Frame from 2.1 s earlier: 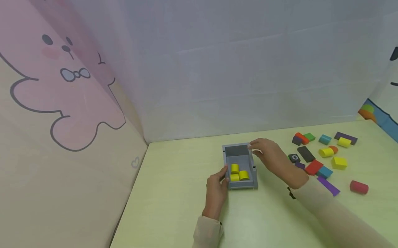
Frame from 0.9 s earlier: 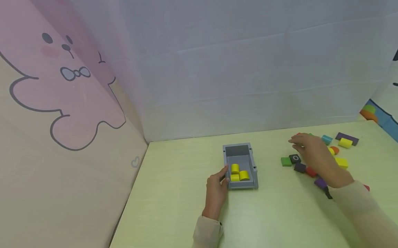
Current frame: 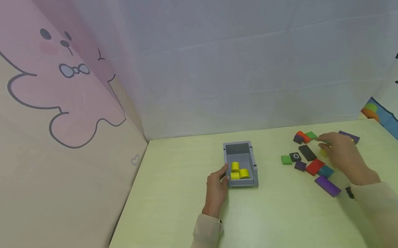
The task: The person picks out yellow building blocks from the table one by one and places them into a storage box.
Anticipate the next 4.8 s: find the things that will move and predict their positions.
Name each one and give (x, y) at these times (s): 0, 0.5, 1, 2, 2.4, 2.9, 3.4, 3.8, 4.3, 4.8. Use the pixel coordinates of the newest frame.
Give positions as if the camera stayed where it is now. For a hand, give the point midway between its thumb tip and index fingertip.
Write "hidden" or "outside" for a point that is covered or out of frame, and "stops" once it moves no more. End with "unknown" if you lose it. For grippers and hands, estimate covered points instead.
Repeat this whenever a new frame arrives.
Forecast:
yellow cylinder block: (325, 152) (325, 152) (326, 151) (324, 150) (318, 146) (307, 144) (297, 144) (287, 144) (278, 146) (269, 147)
right hand: (318, 144) (326, 149) (325, 151) (321, 150) (315, 146) (306, 145) (295, 144) (286, 144) (277, 146) (267, 147)

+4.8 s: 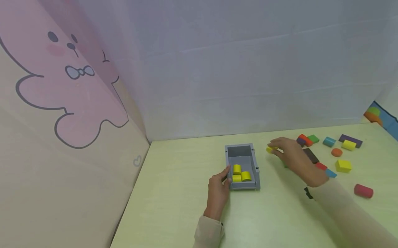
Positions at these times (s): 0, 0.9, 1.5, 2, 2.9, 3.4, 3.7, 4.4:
yellow cylinder block: (271, 149) (256, 152) (247, 157) (244, 163) (243, 166) (243, 167) stops
right hand: (269, 150) (254, 153) (246, 159) (243, 165) (241, 170) stops

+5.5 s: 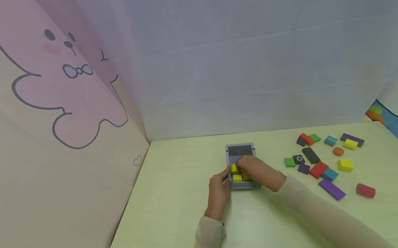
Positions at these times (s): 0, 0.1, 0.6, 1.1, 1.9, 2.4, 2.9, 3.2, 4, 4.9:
right hand: (240, 170) (240, 170) (243, 162) (254, 156) (277, 151) (293, 153) (314, 155) (322, 157) (345, 165) (343, 166)

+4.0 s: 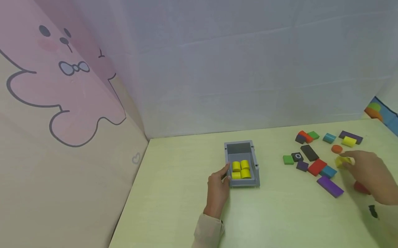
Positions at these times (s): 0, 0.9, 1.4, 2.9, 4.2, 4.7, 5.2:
yellow cube block: (343, 163) (342, 162) (342, 162) (306, 148) (266, 143) (252, 144) (242, 149)
right hand: (343, 162) (342, 164) (342, 162) (304, 149) (264, 144) (251, 145) (240, 149)

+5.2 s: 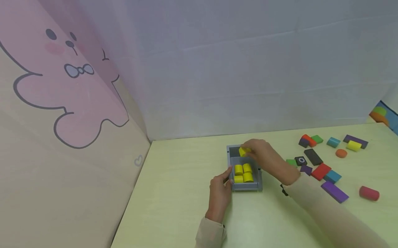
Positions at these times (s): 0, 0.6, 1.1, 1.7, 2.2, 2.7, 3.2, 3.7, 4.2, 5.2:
yellow cube block: (244, 152) (240, 155) (237, 157) (235, 159) stops
right hand: (243, 152) (237, 155) (234, 156) (232, 159) (234, 160) (234, 161) (234, 158) (241, 152) (257, 145) (297, 140)

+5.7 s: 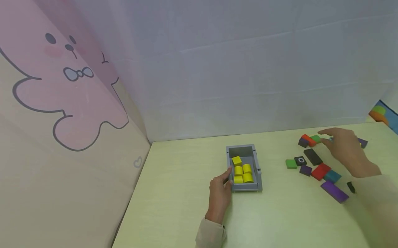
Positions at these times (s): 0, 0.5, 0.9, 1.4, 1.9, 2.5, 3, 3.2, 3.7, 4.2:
right hand: (320, 138) (339, 138) (345, 141) (351, 143) (353, 144) (351, 147) (350, 147) (350, 148) (351, 148) (347, 142)

